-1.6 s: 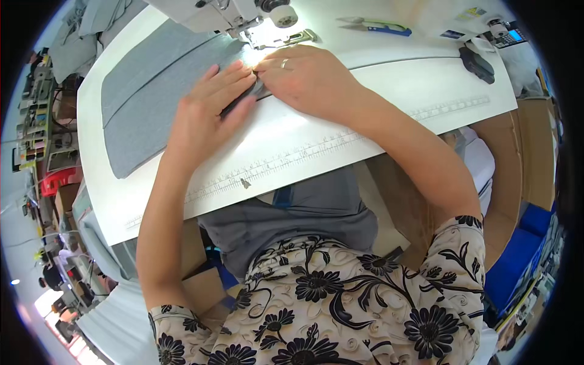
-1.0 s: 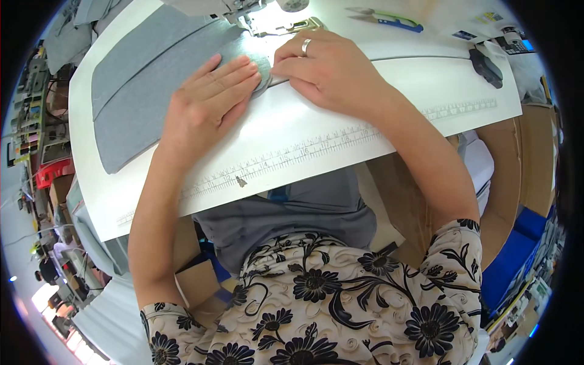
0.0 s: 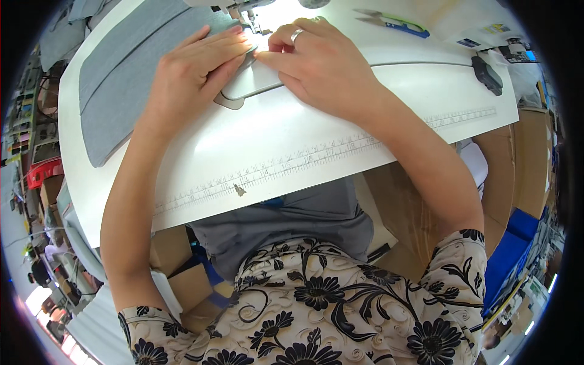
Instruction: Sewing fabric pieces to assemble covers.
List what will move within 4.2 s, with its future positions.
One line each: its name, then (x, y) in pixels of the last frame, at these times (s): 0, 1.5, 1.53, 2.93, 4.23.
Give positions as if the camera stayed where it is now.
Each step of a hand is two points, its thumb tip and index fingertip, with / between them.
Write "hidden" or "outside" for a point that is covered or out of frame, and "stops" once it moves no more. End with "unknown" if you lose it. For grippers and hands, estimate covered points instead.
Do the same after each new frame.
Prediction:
gray fabric cover panel: (148, 71) (166, 128) (166, 126) (222, 163) (216, 161)
left hand: (236, 59)/(247, 45) (227, 51)/(231, 41) (231, 53)/(236, 40) (257, 75)/(255, 48) (257, 79)/(238, 58)
right hand: (281, 66)/(277, 63) (281, 59)/(270, 53) (280, 60)/(269, 54) (313, 136)/(311, 126) (293, 122)/(279, 109)

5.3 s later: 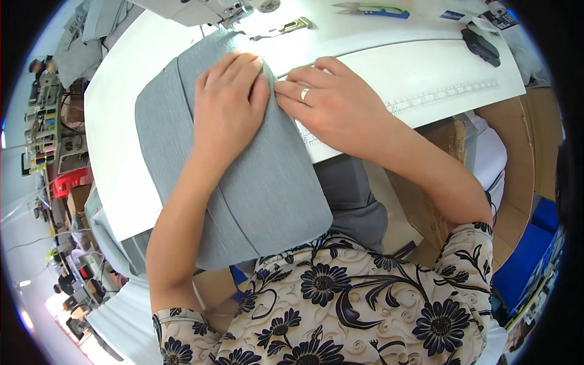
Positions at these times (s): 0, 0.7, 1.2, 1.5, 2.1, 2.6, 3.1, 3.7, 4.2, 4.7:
gray fabric cover panel: (228, 151) (231, 142) (226, 158) (227, 159) (227, 160) (226, 160) (228, 158) (224, 146) (212, 133) (197, 114)
left hand: (263, 78)/(260, 63) (304, 207)/(298, 153) (290, 218)/(298, 203) (285, 216)/(288, 206) (288, 219)/(293, 219) (289, 221)/(290, 220) (268, 86)/(256, 67) (275, 96)/(264, 78) (274, 119)/(266, 90) (272, 138)/(272, 108)
right hand: (302, 107)/(294, 102) (310, 193)/(295, 186) (307, 186)/(300, 192) (303, 197)/(297, 196) (299, 202)/(296, 198) (319, 204)/(308, 193) (335, 217)/(327, 208) (344, 223)/(344, 216) (330, 198)/(321, 187) (315, 170)/(302, 154)

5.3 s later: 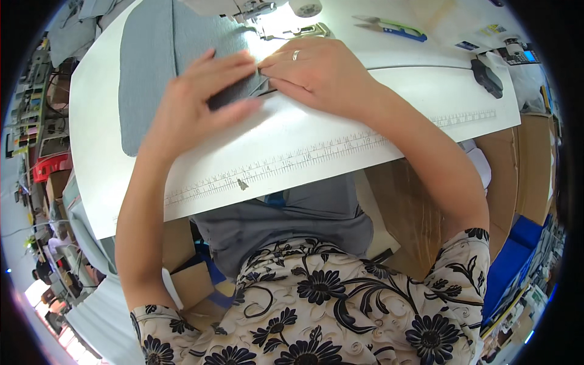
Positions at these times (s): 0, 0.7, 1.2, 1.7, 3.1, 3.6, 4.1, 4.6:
gray fabric cover panel: (184, 59) (185, 66) (177, 61) (162, 76) (199, 129) (192, 111) (47, 159) (198, 153)
left hand: (252, 95)/(249, 64) (237, 103)/(262, 84) (234, 89)/(256, 72) (238, 62)/(252, 47) (295, 160)/(276, 105) (197, 169)/(194, 139) (45, 210)/(40, 200) (206, 206)/(223, 201)
right hand: (279, 83)/(284, 79) (292, 87)/(278, 80) (291, 79)/(283, 75) (293, 60)/(280, 51) (318, 122)/(290, 124) outside (267, 264)/(242, 282) (276, 206)/(234, 178)

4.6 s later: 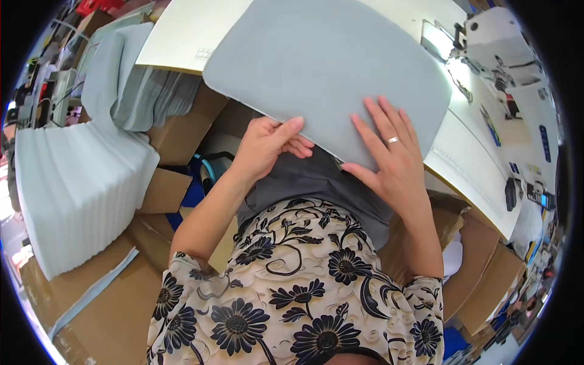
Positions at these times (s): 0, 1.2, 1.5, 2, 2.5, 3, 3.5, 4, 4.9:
gray fabric cover panel: (333, 78) (318, 88) (302, 95) (331, 108) (338, 105) (284, 68) (328, 60) (346, 86) (360, 86)
left hand: (292, 121)/(302, 130) (306, 181)/(312, 179) (313, 185)/(314, 189) (233, 142)/(248, 143) (257, 125)/(265, 116) outside (399, 73)/(407, 67) (396, 94)/(408, 77) (420, 76)/(425, 54)
right hand: (353, 164)/(356, 118) (360, 146)/(350, 145) (360, 141)/(351, 145) (402, 158)/(394, 164) (408, 163)/(398, 167) (345, 213)/(338, 209) (357, 178)/(359, 168) (346, 155)/(326, 172) (420, 123)/(419, 110)

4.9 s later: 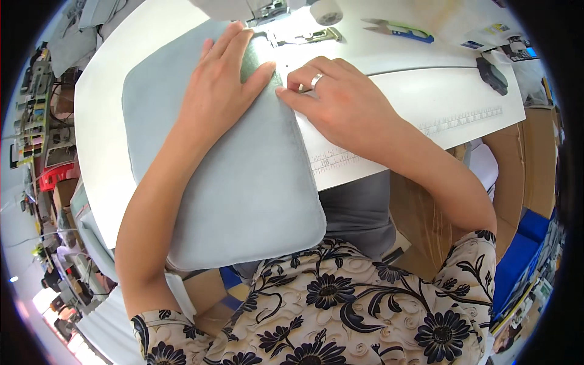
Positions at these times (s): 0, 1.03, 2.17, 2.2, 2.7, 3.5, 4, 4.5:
gray fabric cover panel: (219, 146) (203, 144) (228, 136) (229, 135) (229, 134) (220, 114) (212, 96) (210, 94)
left hand: (265, 64)/(250, 36) (120, 149)/(99, 123) (291, 129)/(286, 107) (292, 129)/(286, 106) (293, 120)/(288, 92) (276, 82)/(271, 62) (271, 68)/(265, 55) (287, 78)/(278, 62)
right hand: (307, 108)/(292, 98) (302, 68)/(292, 62) (311, 88)/(295, 80) (310, 89)/(296, 80) (308, 77)/(296, 67) (302, 82)/(294, 77) (300, 71)/(298, 70) (306, 67)/(301, 67)

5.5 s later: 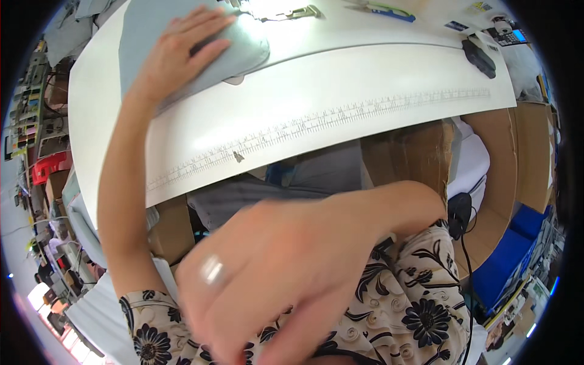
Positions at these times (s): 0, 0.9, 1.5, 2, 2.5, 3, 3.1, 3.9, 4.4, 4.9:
gray fabric cover panel: (178, 46) (224, 113) (229, 113) (225, 111) (220, 106) (226, 98) (225, 95) (226, 111) (228, 109) (232, 106)
left hand: (229, 38)/(238, 15) (180, 79)/(161, 64) (272, 122)/(285, 95) (278, 125)/(276, 89) (271, 76)/(266, 49) (277, 51)/(271, 31) (275, 50)/(270, 31) (278, 65)/(274, 37) (283, 68)/(282, 45) (282, 74)/(284, 51)
right hand: outside/(259, 362) (300, 239)/(305, 237) (296, 162)/(299, 184) (306, 172)/(314, 190) (317, 94)/(303, 82) (312, 59)/(296, 51) (310, 58)/(294, 50) (309, 48)/(296, 45) (310, 39)/(298, 32) (310, 49)/(297, 42)

